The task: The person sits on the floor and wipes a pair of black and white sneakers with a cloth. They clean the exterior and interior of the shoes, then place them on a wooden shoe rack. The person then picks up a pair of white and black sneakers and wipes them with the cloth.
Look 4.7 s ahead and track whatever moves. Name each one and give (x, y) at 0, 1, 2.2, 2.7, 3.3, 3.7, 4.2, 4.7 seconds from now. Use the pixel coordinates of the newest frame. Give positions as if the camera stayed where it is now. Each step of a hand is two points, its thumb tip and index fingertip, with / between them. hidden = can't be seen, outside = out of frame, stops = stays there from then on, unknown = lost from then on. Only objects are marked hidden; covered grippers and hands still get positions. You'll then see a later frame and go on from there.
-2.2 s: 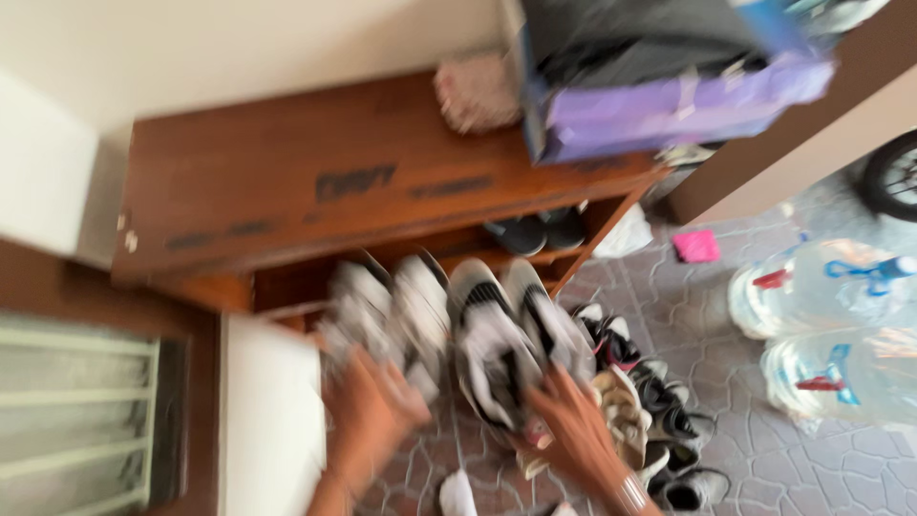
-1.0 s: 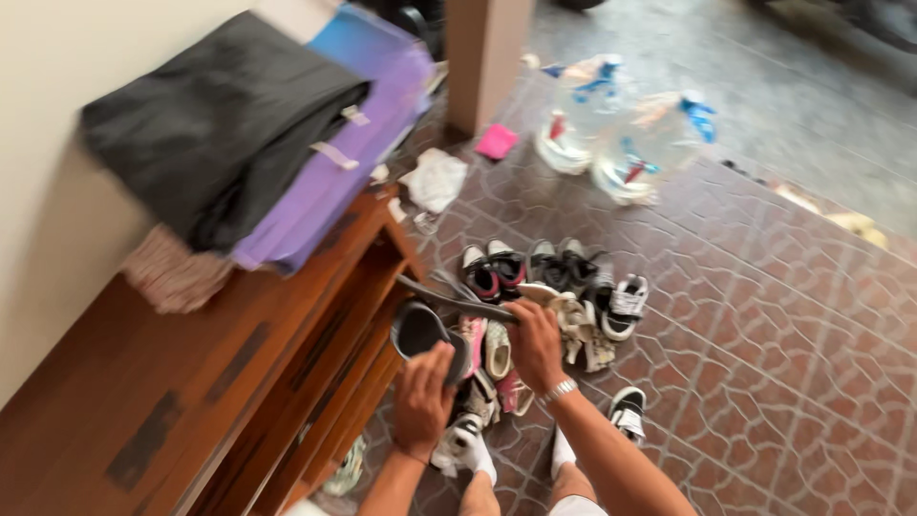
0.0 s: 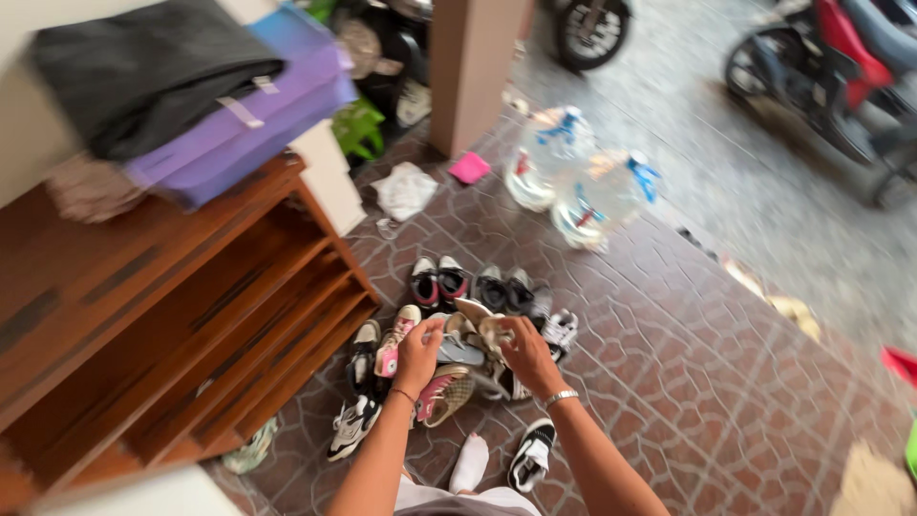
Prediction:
red checked cloth: (92, 189) (110, 212) outside (69, 309) (86, 296) (235, 307) (375, 376) (494, 381)
left hand: (438, 330)/(441, 320) (131, 240)/(113, 211) outside outside outside outside (366, 371)/(367, 357) (475, 376)/(494, 365)
right hand: (502, 344)/(500, 323) (310, 350)/(306, 332) outside (67, 333)/(60, 304) (87, 321)/(83, 286) (248, 322)/(241, 292) (403, 371)/(396, 371) (510, 410)/(532, 367)

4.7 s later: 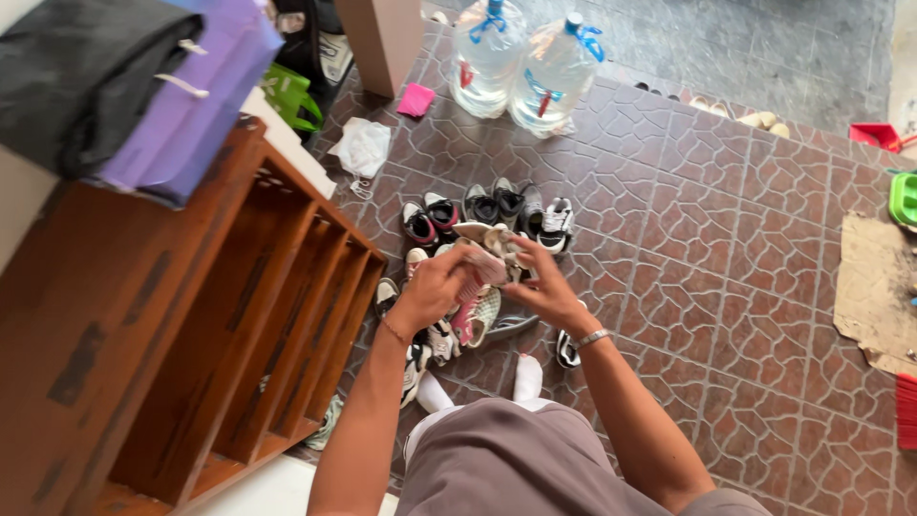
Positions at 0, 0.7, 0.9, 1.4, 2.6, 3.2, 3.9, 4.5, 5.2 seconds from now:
red checked cloth: (483, 267) (569, 255) (588, 248) (577, 234) (598, 328) (578, 335) (568, 344) (573, 337) (577, 319)
black and white studded sneaker: (569, 348) (569, 348) (569, 348) (569, 348) (569, 348) (569, 348) (569, 348) (569, 348) (559, 330)
left hand: (464, 268)/(477, 254) (555, 239)/(558, 224) (553, 229)/(560, 215) (569, 228)/(555, 209) (585, 320)/(577, 306) (563, 391)/(563, 392) (551, 387)/(551, 391) (559, 379)/(556, 379) (550, 332)/(548, 343)
right hand: (510, 290)/(515, 247) (583, 246)/(575, 244) (601, 238)/(603, 239) (580, 238)/(565, 224) (608, 326)/(604, 313) (586, 340)/(582, 328) (575, 349)/(575, 342) (580, 340)/(580, 332) (583, 323)/(587, 319)

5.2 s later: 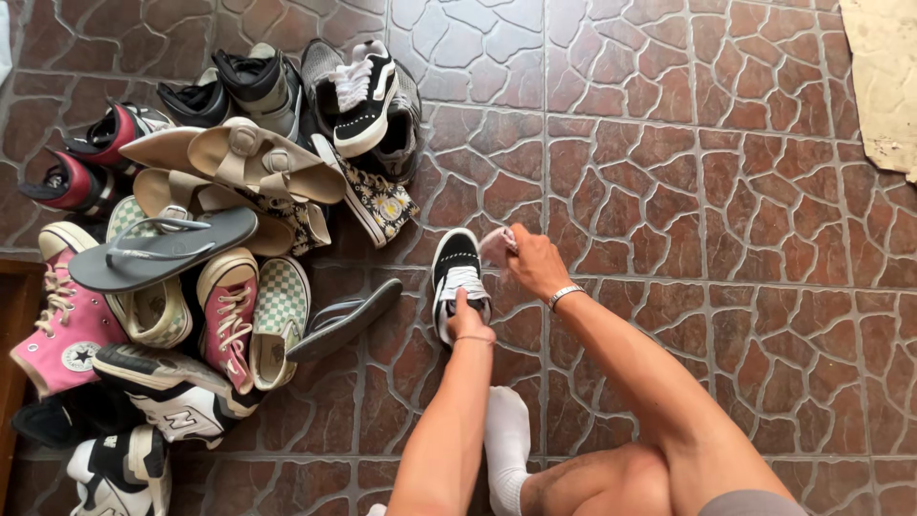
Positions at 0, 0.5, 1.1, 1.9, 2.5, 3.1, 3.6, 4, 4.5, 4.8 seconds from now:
red checked cloth: (496, 245) (390, 164) (237, 271) (242, 219) (233, 242) (246, 245) (240, 277) (238, 331) (184, 323) (199, 295)
black and white studded sneaker: (458, 280) (334, 255) (237, 345) (203, 336) (228, 315) (186, 333) (209, 323) (180, 332) (185, 363) (173, 387)
left hand: (459, 286)/(464, 307) (335, 267)/(356, 255) (299, 356)/(297, 346) (196, 362)/(209, 342) (197, 364)/(224, 336) (161, 382)/(176, 357) (191, 376)/(209, 347) (151, 397)/(176, 360) (169, 398)/(198, 359) (191, 395)/(190, 365)
right hand: (511, 249)/(515, 237) (382, 200)/(370, 163) (284, 295)/(235, 295) (278, 246)/(227, 231) (261, 261)/(228, 222) (276, 269)/(233, 241) (243, 273)/(241, 246) (240, 329)/(226, 307) (221, 329)/(175, 319) (220, 304)/(164, 301)

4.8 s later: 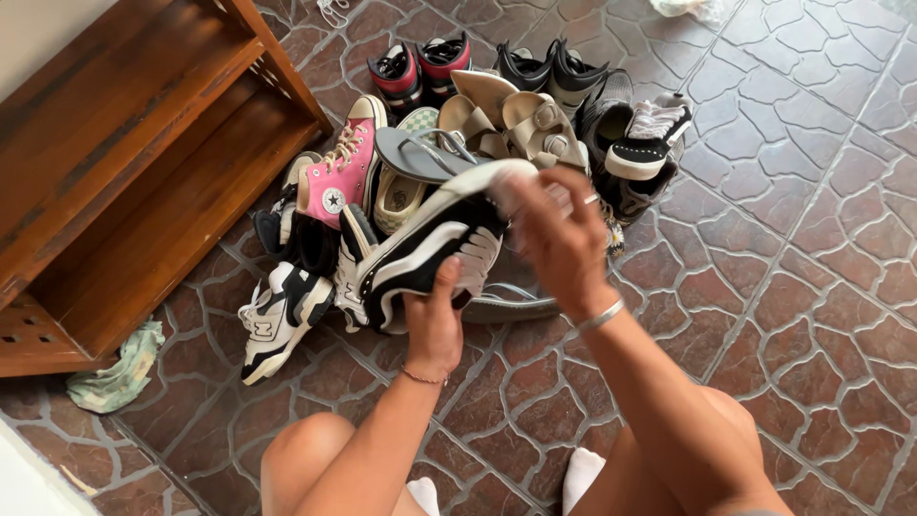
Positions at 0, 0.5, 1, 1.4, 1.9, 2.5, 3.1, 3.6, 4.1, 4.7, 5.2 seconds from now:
red checked cloth: (521, 198) (476, 228) (482, 238) (487, 226) (497, 216) (524, 203) (456, 265) (408, 251) (327, 215) (225, 170) (135, 159)
black and white studded sneaker: (437, 251) (418, 256) (419, 254) (434, 273) (411, 271) (462, 233) (384, 224) (329, 217) (285, 212) (256, 234) (204, 264)
left hand: (451, 263)/(449, 244) (474, 274)/(468, 263) (470, 279)/(462, 287) (485, 296)/(474, 280) (469, 281)/(461, 269) (415, 260)/(438, 246) (363, 249)/(380, 230) (317, 250)/(334, 226) (263, 259)/(277, 232) (240, 268)/(275, 235) (178, 305)/(206, 271)
right hand: (522, 213)/(506, 188) (497, 243)/(482, 220) (497, 265)/(468, 252) (496, 257)/(478, 237) (509, 232)/(497, 209) (530, 204)/(547, 160) (475, 281)/(447, 246) (428, 277)/(401, 240) (373, 265)/(345, 219) (243, 199)/(188, 168) (166, 156)/(115, 132)

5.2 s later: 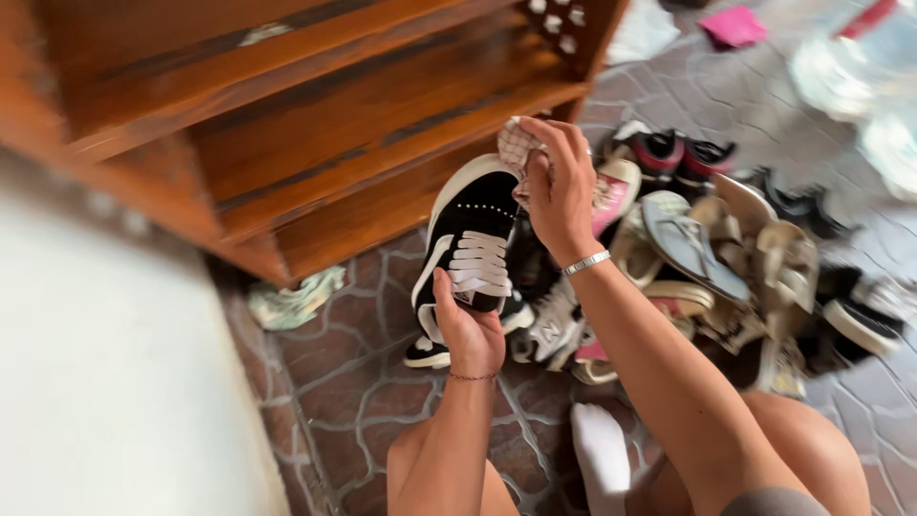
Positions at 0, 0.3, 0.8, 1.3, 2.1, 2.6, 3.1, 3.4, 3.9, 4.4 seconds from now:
red checked cloth: (520, 148) (491, 150) (474, 310) (434, 260) (373, 186) (342, 226) (335, 228) (342, 236) (430, 372) (429, 344)
black and white studded sneaker: (470, 247) (418, 256) (375, 233) (368, 206) (303, 144) (278, 149) (268, 153) (277, 154) (367, 273) (362, 264)
left hand: (435, 273)/(461, 252) (379, 296)/(403, 263) (348, 300)/(361, 266) (343, 283)/(391, 241) (314, 307)/(327, 278) (311, 314)/(321, 286) (311, 313)/(324, 285) (305, 320)/(314, 295) (312, 321)/(317, 307) (318, 308)/(319, 295)
right hand: (543, 156)/(528, 121) (499, 141)/(487, 133) (421, 320)/(403, 248) (419, 271)/(427, 231) (327, 143)/(348, 119) (283, 204)/(306, 164) (271, 208)/(293, 163) (287, 219)/(305, 177) (398, 358)/(414, 325) (386, 329)/(395, 294)

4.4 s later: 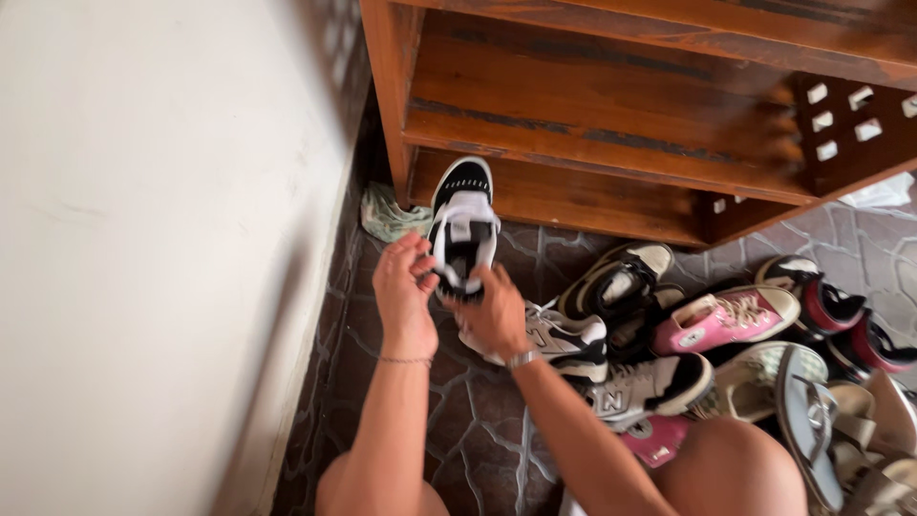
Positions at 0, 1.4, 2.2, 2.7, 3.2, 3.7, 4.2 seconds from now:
red checked cloth: (474, 340) (419, 176) (552, 283) (545, 256) (557, 196) (599, 192) (521, 248)
black and white studded sneaker: (463, 229) (432, 152) (480, 257) (444, 226) (493, 232) (490, 244) (473, 255)
left hand: (410, 246)/(416, 234) (407, 244)/(418, 233) (452, 250)/(472, 245) (450, 251)/(404, 223) (511, 286)/(446, 234) (497, 282)/(448, 244) (444, 248)/(448, 249)
right hand: (446, 300)/(474, 275) (416, 192)/(423, 160) (537, 296)/(540, 263) (540, 262)/(538, 247) (555, 221)/(570, 168) (593, 192)/(617, 157) (523, 276)/(508, 243)

